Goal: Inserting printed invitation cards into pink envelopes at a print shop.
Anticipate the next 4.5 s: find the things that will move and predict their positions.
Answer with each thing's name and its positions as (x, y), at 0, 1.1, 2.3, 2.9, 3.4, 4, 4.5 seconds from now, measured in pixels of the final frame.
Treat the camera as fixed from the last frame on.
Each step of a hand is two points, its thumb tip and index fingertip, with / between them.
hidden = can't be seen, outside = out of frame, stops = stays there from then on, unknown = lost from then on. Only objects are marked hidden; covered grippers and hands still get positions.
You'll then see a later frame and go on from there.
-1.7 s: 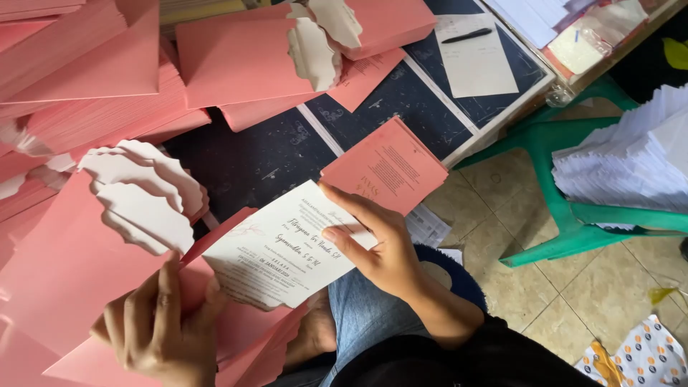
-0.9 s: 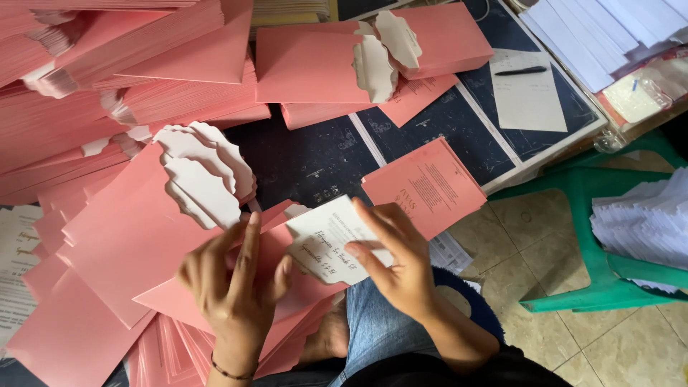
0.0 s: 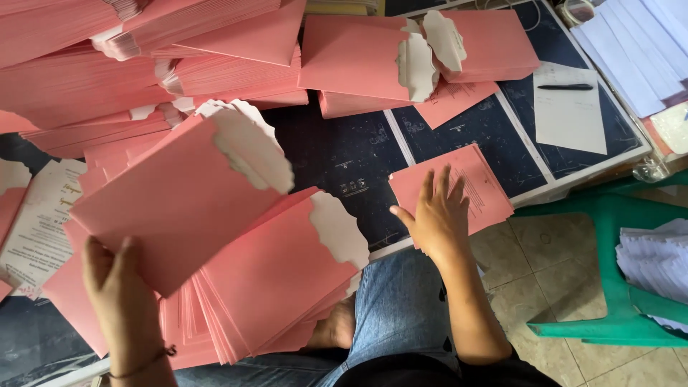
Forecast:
pink envelope with white flap: (183, 199) (162, 210) stops
printed invitation card: (451, 193) (406, 186) (381, 188) (392, 180) (393, 198) (394, 212) (347, 227)
pink envelope with white flap: (282, 269) (282, 269) (254, 272) (251, 269) (254, 269) stops
left hand: (130, 247)/(127, 239) (301, 246)/(259, 224) (266, 233)/(252, 230) (258, 235)/(256, 233) (249, 230)/(247, 226) (255, 230)/(252, 230) (254, 227)/(252, 227)
right hand: (395, 207)/(433, 173) (444, 193)/(435, 181) (404, 176)/(420, 141) (421, 176)/(449, 146) (424, 190)/(446, 166) (415, 197)/(428, 161) (359, 206)/(364, 170)

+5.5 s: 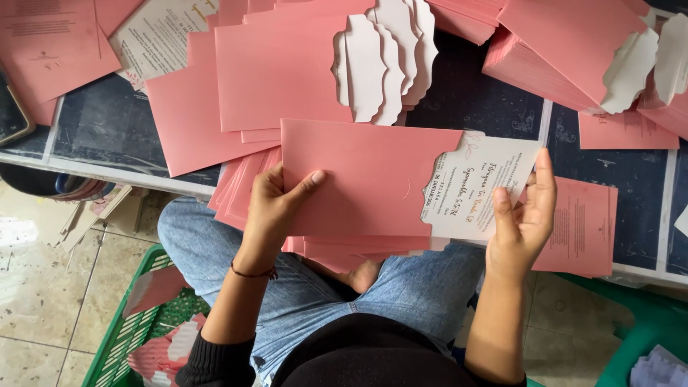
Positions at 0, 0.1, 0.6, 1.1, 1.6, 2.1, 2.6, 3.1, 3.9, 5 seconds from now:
printed invitation card: (468, 188) (467, 187) (463, 186) (467, 183) (482, 177) hidden hidden hidden hidden hidden
pink envelope with white flap: (371, 181) (370, 183) (372, 183) (385, 180) (422, 185) (452, 172) (333, 36) stops
printed invitation card: (570, 226) (570, 226) (570, 226) (570, 226) (570, 226) (570, 226) (557, 225) (626, 209) (506, 189) (491, 209)
pink envelope with white flap: hidden hidden hidden hidden hidden (405, 190) (405, 190) (405, 190) (353, 201) (344, 195)
left hand: (327, 175)/(318, 180) (332, 179)/(320, 181) (339, 182)/(318, 166) (343, 177)/(326, 154) (371, 183)/(348, 149) (381, 168)/(357, 127) (353, 108)/(332, 53) (413, 167)/(408, 134) (412, 164)/(396, 144) (411, 163)/(417, 136)
right hand: (499, 188)/(546, 152) (498, 186)/(546, 149) (497, 184)/(536, 144) (498, 177)/(537, 133) (465, 184)/(496, 136) (503, 197)/(519, 145) (500, 225)/(556, 211) (646, 267)/(676, 231) (550, 205)/(602, 172) (533, 222)/(591, 186)

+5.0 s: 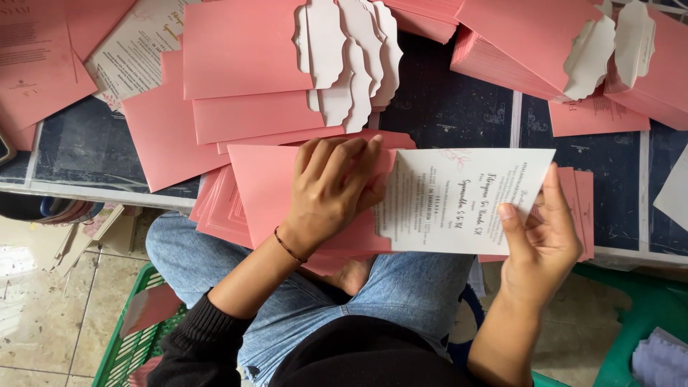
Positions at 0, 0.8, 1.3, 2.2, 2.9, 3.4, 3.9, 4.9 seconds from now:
printed invitation card: (460, 201) (459, 187) hidden hidden hidden hidden hidden hidden
pink envelope with white flap: (312, 199) (384, 188) (296, 92) (276, 73) stops
printed invitation card: (570, 204) (570, 204) (570, 204) (564, 191) (489, 169) (467, 192) (463, 204) hidden
pink envelope with white flap: hidden hidden (355, 203) (355, 203) (321, 206) (307, 202) (316, 206) (364, 199)
left hand: (378, 163)/(378, 136) (330, 167)/(298, 122) (222, 96)/(203, 64) (384, 171)/(370, 142) (369, 171)/(364, 140) (370, 161)/(362, 134) (383, 178)/(379, 148) (408, 179)/(379, 120)
right hand: (504, 210)/(552, 170) (426, 204)/(465, 150) (467, 214)/(518, 183) (498, 231)/(505, 201) (538, 197)/(603, 162) (543, 219)/(602, 184) (548, 225)/(599, 188) (461, 200)/(495, 166)

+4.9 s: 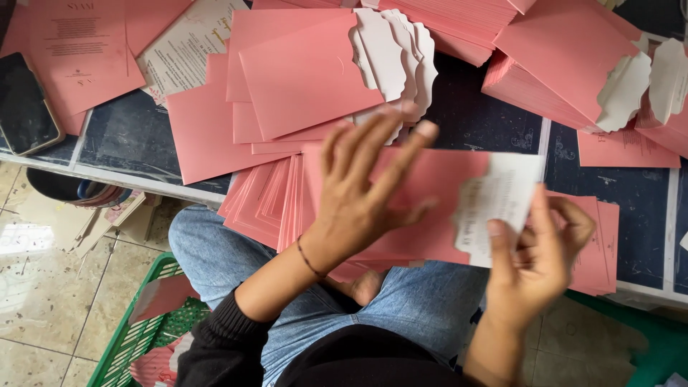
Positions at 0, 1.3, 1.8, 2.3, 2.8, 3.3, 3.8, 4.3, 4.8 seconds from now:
pink envelope with white flap: (403, 204) (357, 104) (322, 86) (320, 101) stops
printed invitation card: (581, 242) (581, 242) (581, 242) (581, 242) (566, 230) (594, 185) (575, 186) (577, 212) (546, 218)
pink envelope with white flap: hidden (379, 206) (379, 206) (379, 206) (379, 206) (379, 206) (384, 198) (397, 189) (388, 192)
left hand: (444, 191)/(425, 129) (281, 124)/(256, 81) (248, 104)/(235, 64) (412, 204)/(400, 158) (409, 195)/(396, 153) (410, 170)/(403, 156) (425, 164)/(418, 156) (449, 163)/(456, 137) (447, 174)/(459, 152)
right hand: (495, 217)/(535, 187) (501, 245)/(554, 230) (500, 248)/(543, 234) (500, 250)/(539, 234) (549, 259)/(557, 222) (652, 228)/outside (600, 218)/(681, 192) (594, 245)/(682, 221) (565, 247)/(647, 215)

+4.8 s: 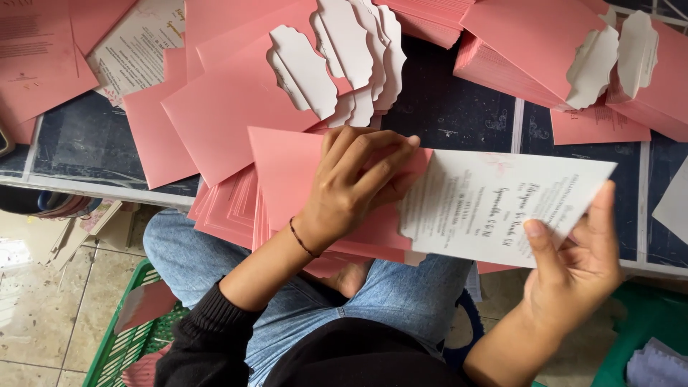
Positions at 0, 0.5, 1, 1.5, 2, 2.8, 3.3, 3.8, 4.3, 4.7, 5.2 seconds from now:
printed invitation card: (500, 206) (503, 185) (471, 168) hidden hidden hidden hidden hidden hidden hidden hidden
pink envelope with white flap: (339, 191) (396, 168) (408, 164) (283, 56) (283, 56) (283, 56) (283, 56) (283, 56) (283, 56) (283, 56) hidden
printed invitation card: (503, 248) (503, 248) (503, 248) (527, 216) (582, 183) (506, 192) (492, 202) (519, 184) (509, 176) (486, 170) hidden
pink envelope with white flap: hidden (369, 240) (369, 240) (369, 240) (369, 240) (333, 181) (343, 183) (385, 147) (407, 161) (415, 171) (253, 91)
left hand: (410, 163)/(417, 140) (388, 152)/(333, 98) (334, 172)/(319, 129) (225, 74)/(149, 22) (394, 188)/(384, 150) (397, 169)/(382, 118) (398, 171)/(394, 129) (327, 141)/(274, 84) (335, 165)/(311, 125) (347, 179)/(332, 136) (251, 92)/(205, 26)
right hand: (532, 226)/(606, 188) (514, 195)/(571, 166) (453, 189)/(484, 133) (465, 236)/(511, 204) (575, 232)/(594, 206) (536, 219)/(602, 180) (523, 221)/(581, 183) (538, 209)/(612, 166) (479, 193)/(539, 145) (458, 195)/(487, 141) (488, 217)/(534, 205)

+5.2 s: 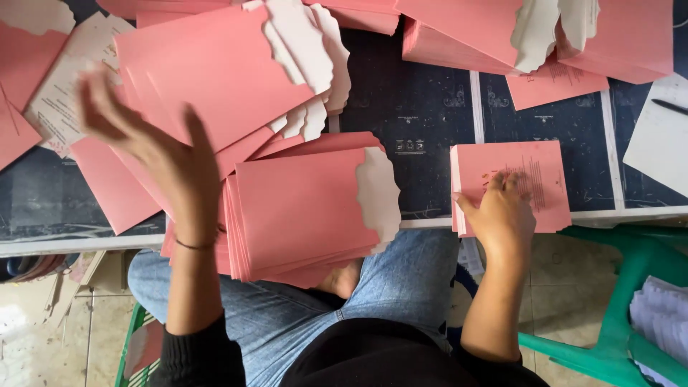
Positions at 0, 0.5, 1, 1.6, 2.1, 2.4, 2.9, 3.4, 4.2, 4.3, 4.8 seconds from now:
printed invitation card: (511, 188) (502, 179) (476, 167) (455, 182) (404, 190) (399, 191) (463, 175) hidden hidden hidden hidden
pink envelope with white flap: (317, 210) (317, 210) (315, 203) (278, 199) (300, 202) (306, 205) (359, 179) (317, 145) (213, 92) stops
printed invitation card: hidden (524, 194) (524, 194) (524, 194) (524, 194) (524, 194) (524, 194) (524, 194) (507, 181) (515, 170) (477, 159)
pink envelope with white flap: hidden hidden hidden hidden hidden hidden (348, 251) (348, 251) (348, 251) (348, 251) (308, 209)
left hand: (183, 121)/(104, 68) (365, 197)/(325, 146) (361, 189)/(338, 135) (352, 181)/(310, 129) (372, 188)/(328, 133) (386, 203)/(338, 135) (297, 185)/(280, 147) (259, 166)/(253, 155) (347, 191)/(323, 145) (357, 209)/(322, 149) (354, 189)/(324, 144)
right hand: (459, 195)/(502, 175) (520, 199)/(515, 161) (536, 181)/(600, 130) (510, 189)/(561, 149) (433, 190)/(468, 144) (411, 197)/(434, 156) (430, 197)/(465, 141) (438, 190)/(462, 143) (508, 199)/(508, 181) (521, 195)/(522, 178) (520, 174)/(583, 131)

